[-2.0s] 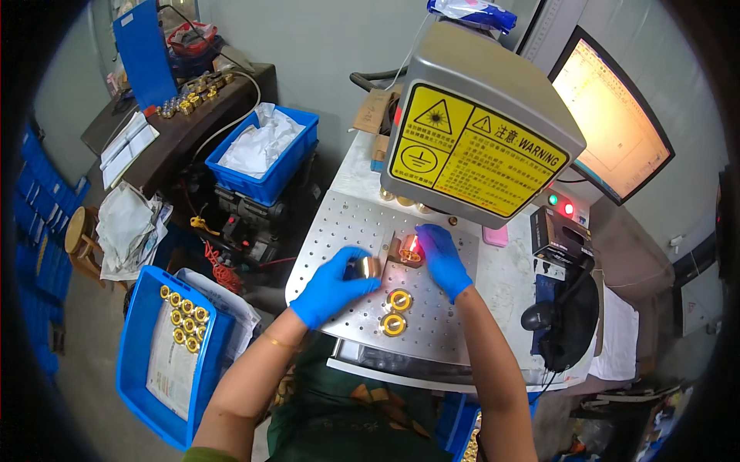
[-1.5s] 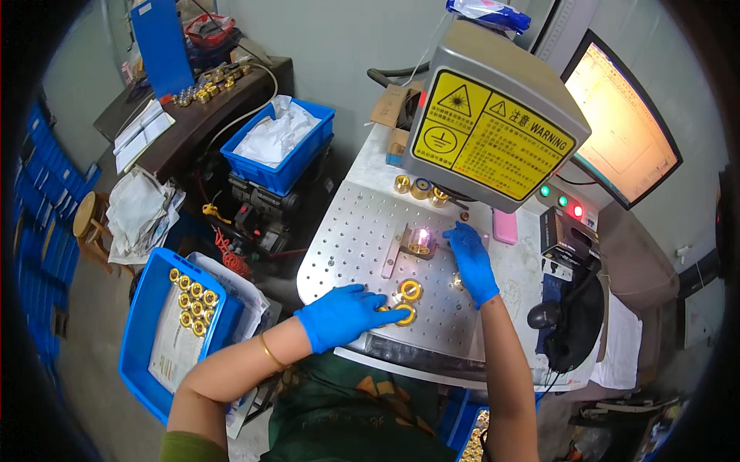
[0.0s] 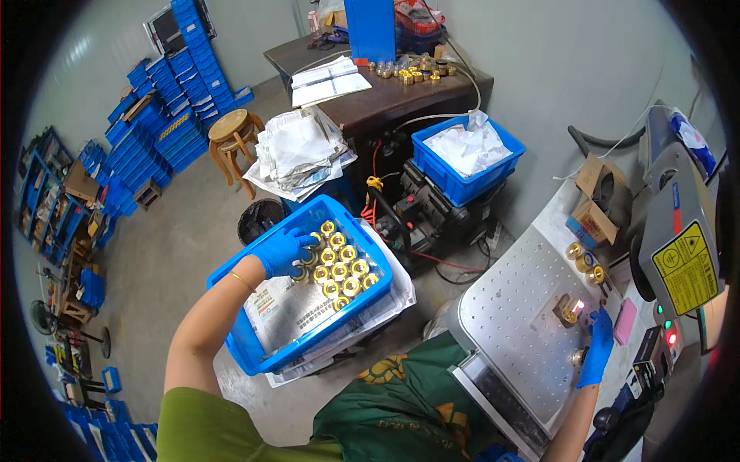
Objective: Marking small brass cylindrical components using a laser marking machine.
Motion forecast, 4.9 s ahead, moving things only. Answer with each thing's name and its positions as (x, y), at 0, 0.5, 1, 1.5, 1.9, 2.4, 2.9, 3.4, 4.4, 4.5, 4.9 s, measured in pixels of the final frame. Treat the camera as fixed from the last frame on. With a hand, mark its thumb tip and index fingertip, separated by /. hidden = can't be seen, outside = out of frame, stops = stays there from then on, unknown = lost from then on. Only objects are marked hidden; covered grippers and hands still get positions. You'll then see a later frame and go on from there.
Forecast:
brass cylindrical component: (570, 310) (570, 310) (570, 310) (570, 310) (571, 311) (541, 351) (540, 355) (539, 348) (546, 353) stops
brass cylindrical component: (578, 357) (578, 357) (578, 357) (578, 357) (581, 355) (570, 307) stops
left hand: (298, 272)/(303, 261) (301, 261)/(298, 246) (307, 252)/(314, 243) (340, 240)/(344, 232) (567, 321)/(586, 289) (539, 368)/(547, 352) (529, 368)/(541, 356) (525, 361)/(546, 337) (538, 331)/(551, 308) (543, 317)/(554, 284) (550, 330)/(566, 287)
right hand: (597, 321)/(600, 310) (597, 322)/(598, 312) (594, 322)/(596, 312) (600, 339)/(600, 331) (576, 365)/(582, 355) (574, 291)/(566, 301) (593, 307)/(597, 299) outside outside outside (569, 409)/(570, 390)

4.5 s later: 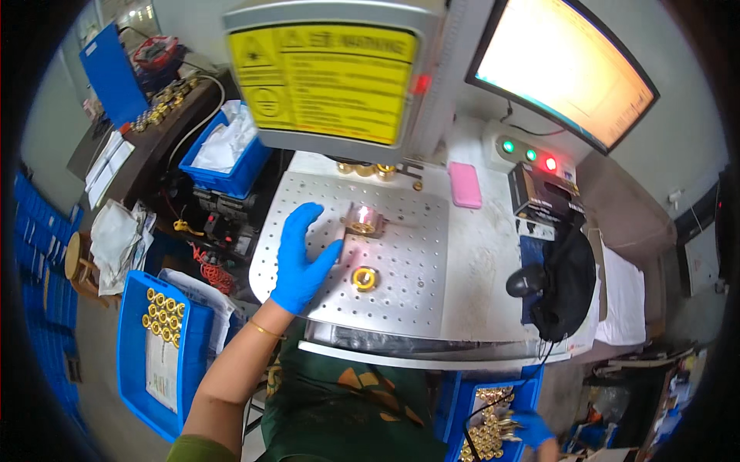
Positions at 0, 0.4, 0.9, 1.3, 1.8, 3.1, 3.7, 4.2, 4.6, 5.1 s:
brass cylindrical component: (364, 219) (364, 219) (364, 219) (364, 219) (329, 236) (340, 280) stops
brass cylindrical component: hidden (428, 293) (389, 257) (398, 233) (375, 221) (366, 221) stops
brass cylindrical component: hidden hidden hidden (409, 273) (409, 273) (393, 235) (392, 229) (392, 228) (393, 228) (394, 221)
left hand: (336, 248)/(320, 212) (361, 252)/(344, 204) (342, 251)/(329, 204) (372, 243)/(364, 193) (341, 249)/(333, 226) (352, 294)/(344, 258) (353, 244)/(344, 200) (356, 247)/(349, 200) (356, 247)/(352, 201) (367, 245)/(365, 198)
right hand: (511, 430)/(509, 418) (453, 309)/(433, 293) (403, 276)/(394, 264) (409, 223)/(406, 224) (382, 203)/(386, 208) (400, 224)/(398, 232) (404, 220)/(398, 224) (403, 221)/(398, 224) (404, 220)/(399, 224) (408, 215)/(401, 214)

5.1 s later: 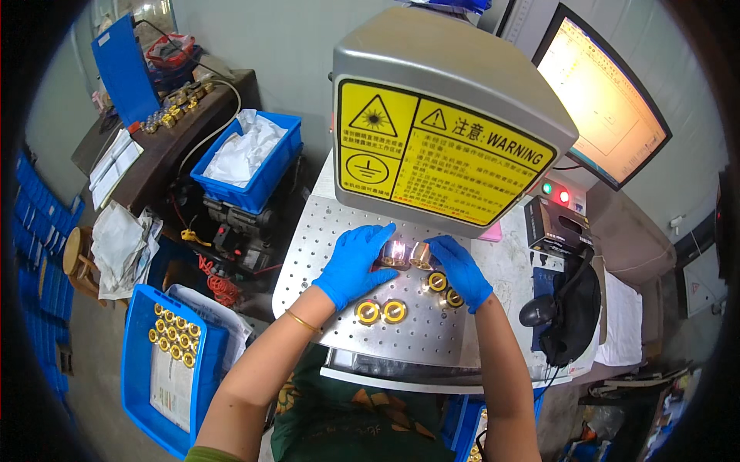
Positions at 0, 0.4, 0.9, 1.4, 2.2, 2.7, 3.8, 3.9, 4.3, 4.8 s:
brass cylindrical component: (394, 311) (394, 311) (394, 311) (394, 311) (174, 370) (199, 378) hidden hidden hidden hidden
brass cylindrical component: (368, 312) (368, 312) (368, 312) (373, 314) (161, 352) (186, 369) hidden hidden hidden hidden
brass cylindrical component: (395, 253) (395, 252) (339, 313) (351, 329) (148, 333) (175, 362) hidden hidden hidden hidden
brass cylindrical component: (421, 254) (421, 252) (394, 252) (395, 253) (395, 253) (395, 253) (395, 253) (395, 254) (368, 284) (383, 310)
brass cylindrical component: (437, 281) (437, 281) (437, 281) (437, 281) (437, 281) (437, 281) (431, 250) (431, 248) (404, 253) (394, 253)
left hand: (392, 275)/(393, 229) (401, 268)/(400, 232) (341, 326)/(349, 300) (363, 315)/(373, 306) (180, 376)/(170, 357) (200, 380)/(190, 373) (397, 272)/(394, 226) (400, 269)/(398, 230) (379, 298)/(374, 274) (390, 327)/(389, 305)
right hand: (434, 247)/(425, 245) (433, 244)/(427, 235) (405, 242)/(397, 238) (423, 233)/(414, 229) (457, 226)/(451, 210) (475, 228)/(471, 209) (439, 246)/(435, 236) (436, 237)/(435, 231) (400, 229)/(408, 242) (413, 231)/(418, 231)

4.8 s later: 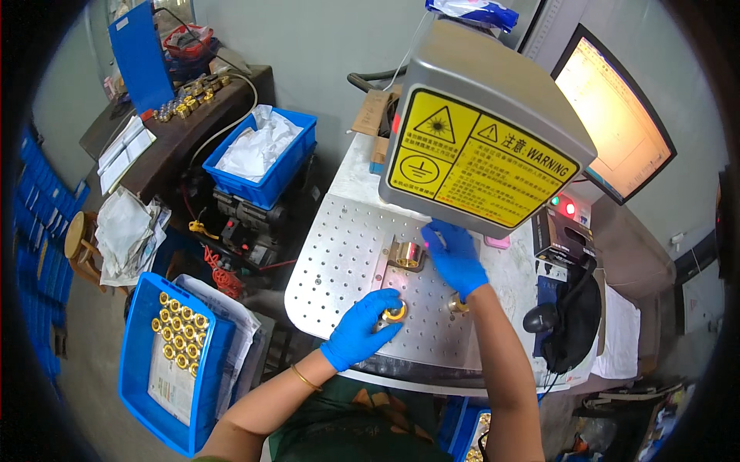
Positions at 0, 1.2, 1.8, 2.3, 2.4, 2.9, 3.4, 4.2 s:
brass cylindrical component: (406, 255) (406, 255) (406, 255) (406, 255) (406, 255) (406, 255) (368, 270) (372, 304)
brass cylindrical component: (459, 304) (437, 263) (432, 259) (431, 259) (431, 259) (432, 257) (409, 254) (405, 252)
left hand: (399, 327)/(401, 305) (394, 274)/(385, 231) (398, 275)/(393, 229) (401, 275)/(398, 230) (402, 275)/(399, 230) (410, 273)/(406, 227) (376, 283)/(370, 263) (352, 312)/(350, 275)
right hand: (427, 234)/(431, 234) (445, 246)/(440, 255) (436, 242)/(438, 248) (437, 241)/(434, 236) (438, 242)/(434, 234) (438, 243)/(435, 231) (414, 235)/(416, 235) (568, 408)/(562, 409)

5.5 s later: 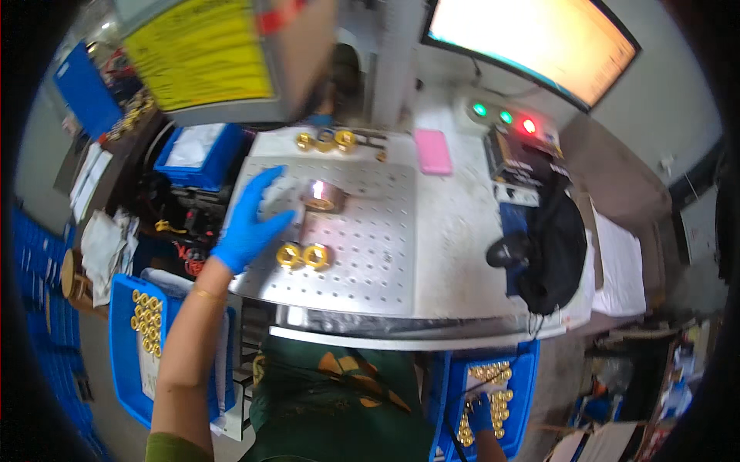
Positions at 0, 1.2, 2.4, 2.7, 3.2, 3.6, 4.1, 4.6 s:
brass cylindrical component: (316, 256) (316, 256) (316, 256) (319, 257) (135, 350) (177, 375) (159, 365) (159, 365)
brass cylindrical component: (289, 255) (289, 255) (295, 257) (221, 291) (128, 333) (166, 369) hidden hidden
brass cylindrical component: (324, 195) (329, 199) (302, 279) (296, 299) (120, 315) (158, 361) hidden hidden
brass cylindrical component: hidden (349, 237) (324, 198) stops
left hand: (286, 217)/(278, 172) (337, 217)/(334, 178) (287, 268)/(295, 260) (308, 282)/(315, 275) (149, 353)/(140, 335) (185, 377)/(176, 371) (164, 354)/(155, 348) (288, 222)/(282, 184)
right hand: (468, 411)/(473, 400) (356, 252)/(355, 240) (341, 186)/(340, 181) (383, 188)/(380, 166) (474, 189)/(464, 170) (481, 178)/(470, 160) (404, 249)/(395, 234) (373, 258)/(380, 253)

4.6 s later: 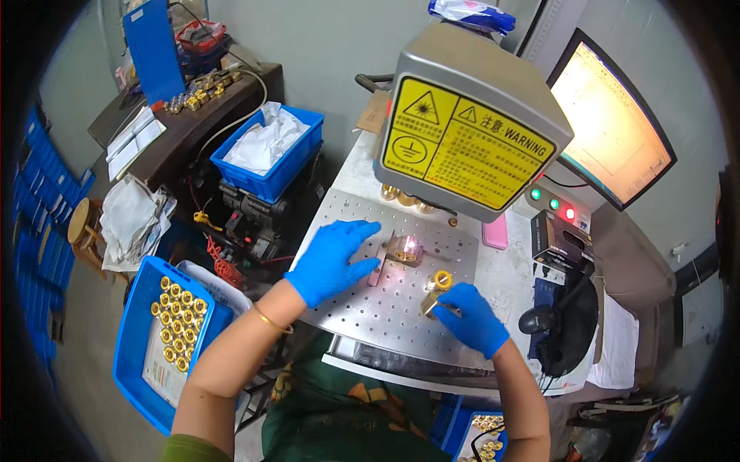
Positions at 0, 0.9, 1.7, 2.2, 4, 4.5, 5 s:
brass cylindrical component: (405, 249) (401, 244) (390, 306) stops
brass cylindrical component: (432, 304) (426, 250) (406, 249) stops
brass cylindrical component: (442, 280) (442, 280) (442, 279) (438, 271) (430, 267) (433, 258) (432, 254)
left hand: (373, 265)/(375, 229) (406, 261)/(403, 229) (393, 320)/(394, 303) (382, 284)/(378, 252) (392, 281)/(383, 235) (397, 272)/(391, 225) (408, 271)/(407, 226)
right hand: (437, 311)/(442, 307) (439, 239)/(433, 232) (446, 282)/(447, 278) (452, 268)/(444, 269) (444, 259)/(435, 271) (446, 250)/(436, 254) (444, 246)/(437, 245)

